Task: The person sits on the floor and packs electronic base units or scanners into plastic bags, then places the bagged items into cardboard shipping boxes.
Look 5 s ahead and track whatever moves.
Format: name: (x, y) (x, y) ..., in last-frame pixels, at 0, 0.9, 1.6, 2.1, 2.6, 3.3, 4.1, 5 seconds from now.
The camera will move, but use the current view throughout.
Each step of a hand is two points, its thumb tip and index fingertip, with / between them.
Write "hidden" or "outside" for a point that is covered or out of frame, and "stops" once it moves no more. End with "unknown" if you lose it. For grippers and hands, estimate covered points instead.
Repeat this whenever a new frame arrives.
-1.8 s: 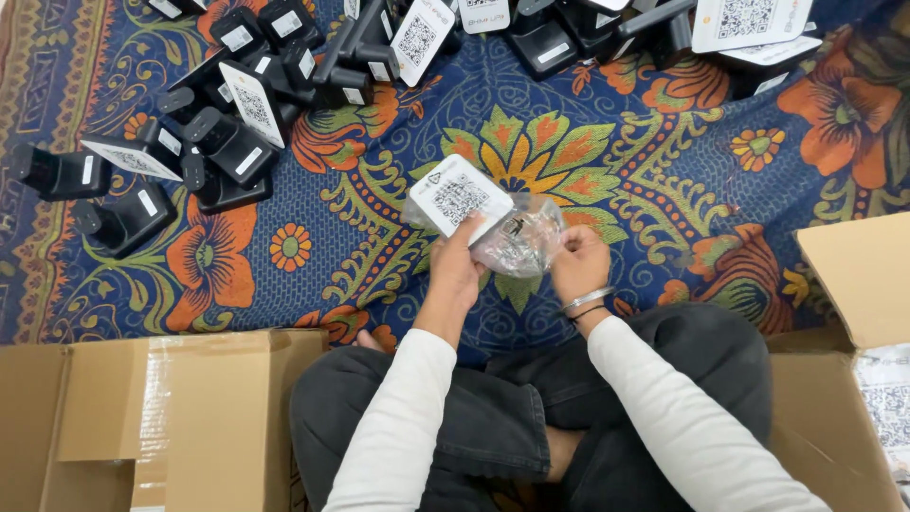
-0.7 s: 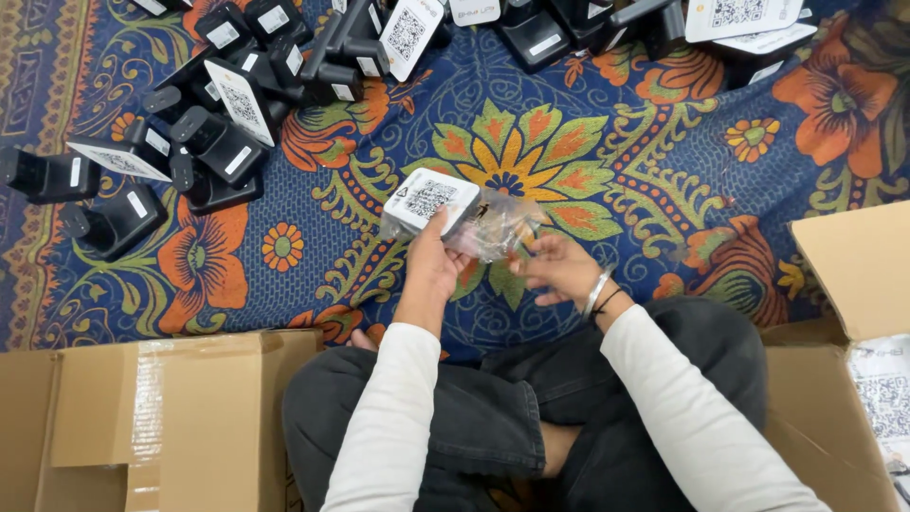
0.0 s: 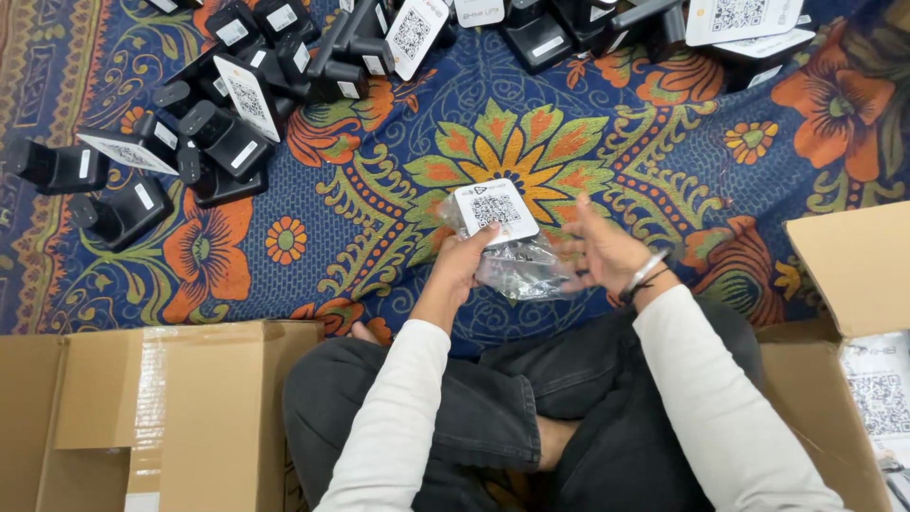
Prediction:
QR code stand in clear plastic bag: (496, 216) (507, 248) (501, 240) (496, 244) (654, 266) outside outside outside
left hand: (495, 226)/(496, 230) (503, 276)/(497, 260) (475, 263)/(448, 258) (499, 245)/(508, 252) (666, 300)/(661, 278) outside (884, 414)/(889, 336) (882, 367)/(885, 334)
right hand: (582, 204)/(561, 232) (530, 271)/(530, 265) (534, 246)/(533, 226) (537, 263)/(521, 243) (691, 297)/(676, 270) outside (876, 491)/outside outside

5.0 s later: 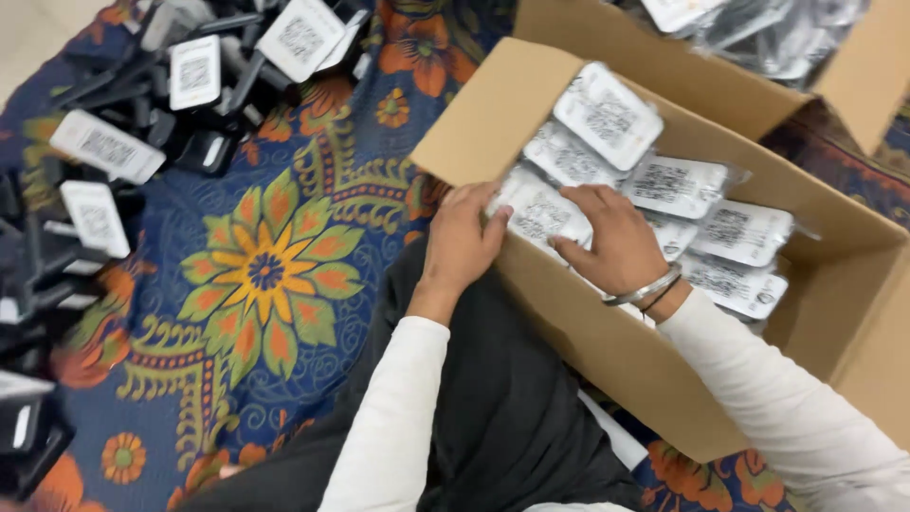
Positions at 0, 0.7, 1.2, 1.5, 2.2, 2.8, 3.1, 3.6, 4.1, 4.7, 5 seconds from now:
clear plastic bag: hidden hidden outside outside outside (221, 360) (233, 349) (190, 351) (192, 322) (221, 341) (143, 406)
left hand: (505, 213)/(495, 189) outside outside outside outside (141, 399)/(162, 398) (154, 405)/(108, 408) (216, 384)/(167, 359) (231, 383)/(163, 374) (193, 386)/(173, 385) (81, 450)/(70, 444)
right hand: (555, 243)/(564, 190) outside outside outside outside (269, 290)/(256, 287) (265, 300)/(260, 296) (243, 347)/(237, 336) (247, 351)/(237, 350) (252, 359)/(258, 356) (218, 381)/(228, 367)

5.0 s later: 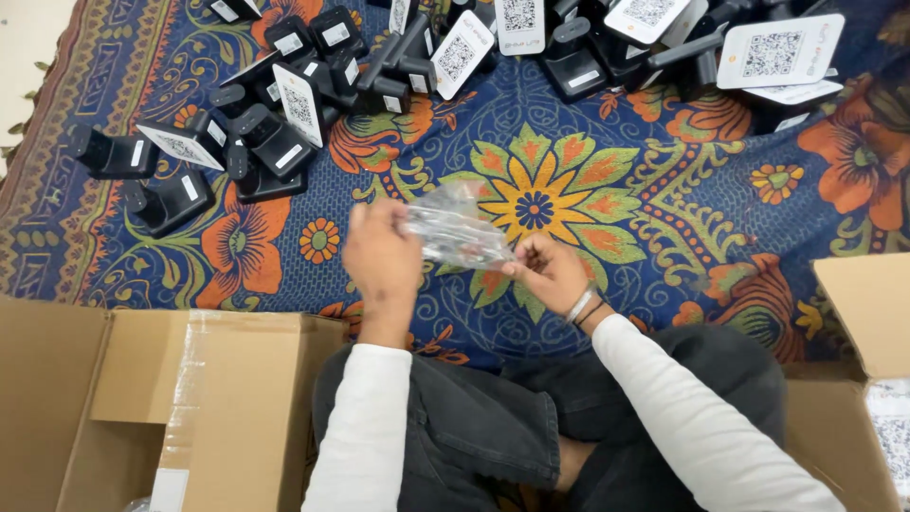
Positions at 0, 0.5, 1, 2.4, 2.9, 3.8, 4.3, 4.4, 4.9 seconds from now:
black stand with white QR code plate: (297, 104) (297, 104) (357, 124) (517, 217) (533, 226) (491, 213) (507, 229) stops
clear plastic bag: (455, 232) (390, 212) (407, 211) (504, 192) (528, 226) (502, 231) (515, 248) stops
left hand: (400, 222)/(401, 212) (336, 207)/(339, 197) (384, 179)/(382, 195) (535, 228)/(532, 220) (586, 281)/(583, 280) (500, 223)/(504, 223) (502, 232)/(508, 238) (503, 231)/(508, 240) (510, 246)/(516, 249)
right hand: (507, 266)/(520, 263) (345, 131)/(349, 95) (366, 117)/(379, 99) (535, 262)/(528, 253) (540, 255)/(536, 241) (555, 254)/(603, 225) (567, 265)/(572, 266) (553, 269)/(547, 272) (559, 286)/(577, 242)

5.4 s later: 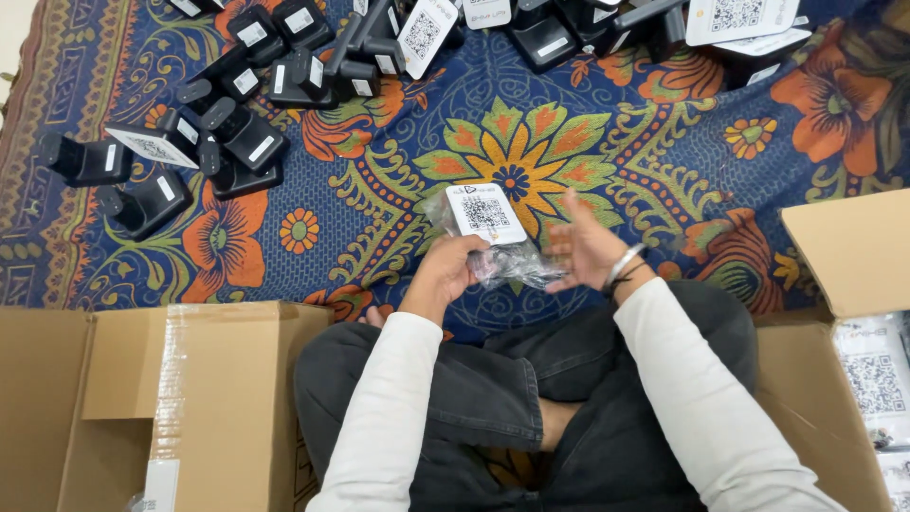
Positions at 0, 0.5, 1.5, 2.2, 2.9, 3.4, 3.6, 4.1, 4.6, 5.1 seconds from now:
black stand with white QR code plate: (485, 216) (490, 260) (483, 237) (477, 228) outside outside outside outside outside outside
clear plastic bag: (492, 239) (494, 275) (478, 246) (480, 228) outside outside outside outside outside outside
left hand: (484, 241)/(489, 231) (474, 253)/(468, 294) (443, 257)/(431, 250) (471, 242)/(471, 233) outside outside (903, 441)/outside (899, 443)/outside (904, 448)/outside (907, 449)/outside
right hand: (572, 191)/(549, 223) (508, 253)/(513, 265) (503, 246)/(508, 224) (541, 238)/(569, 195) outside outside outside outside outside outside

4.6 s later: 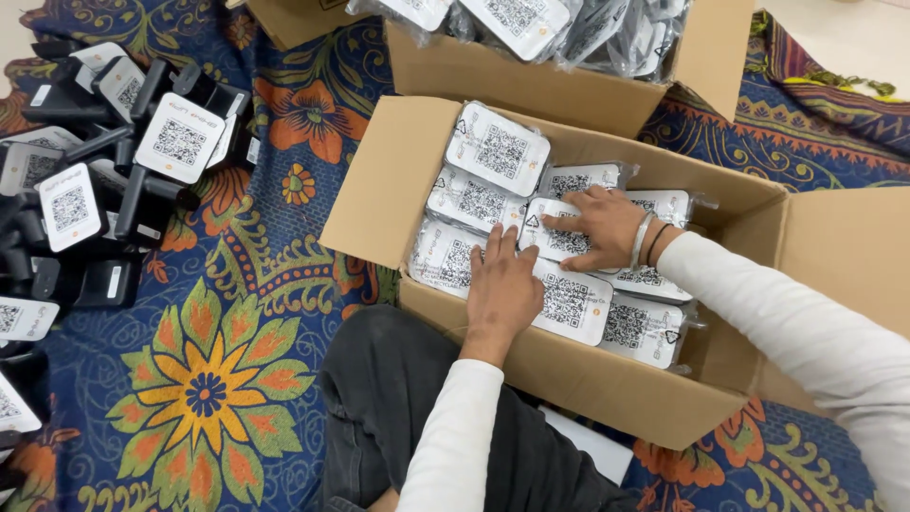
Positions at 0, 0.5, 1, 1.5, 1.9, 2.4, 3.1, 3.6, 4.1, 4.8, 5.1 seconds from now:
clear plastic bag: hidden hidden hidden hidden outside outside outside (115, 491) (163, 488) (152, 511) outside
left hand: (533, 278)/(530, 241) (535, 275)/(533, 249) (328, 324)/(313, 309) outside outside outside outside outside outside outside outside
right hand: (565, 269)/(543, 218) (551, 265)/(533, 221) (400, 301)/(387, 273) outside outside outside outside (208, 431)/(207, 428) (219, 475)/(208, 472) (218, 457)/(228, 447) (166, 491)/(169, 478)

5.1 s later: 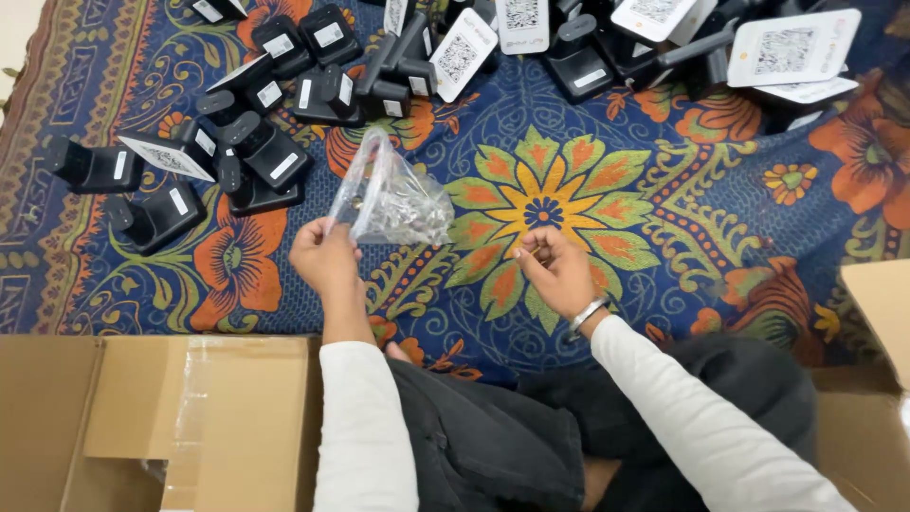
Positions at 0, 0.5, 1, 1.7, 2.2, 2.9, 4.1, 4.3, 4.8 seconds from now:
clear plastic bag: (390, 196) (359, 177) (384, 185) (459, 264) (451, 267) (449, 267) (437, 274) (473, 283) (487, 288)
black stand with white QR code plate: (378, 77) (392, 82) (443, 157) (576, 285) (547, 271) (540, 275) (520, 297) (523, 310) (492, 289)
left hand: (344, 221)/(338, 223) (349, 186)/(358, 205) (384, 206)/(382, 201) (487, 278)/(476, 281) (483, 285)/(485, 277) (478, 270)/(481, 273) (468, 247)/(483, 242) (528, 295)/(531, 283) (556, 309)/(558, 292)
right hand: (518, 252)/(525, 245) (398, 122)/(402, 84) (461, 201)/(465, 168) (561, 323)/(585, 297) (590, 280)/(576, 273) (576, 299)/(556, 282) (556, 304)/(540, 288) (539, 314)/(537, 298) (531, 324)/(528, 303)

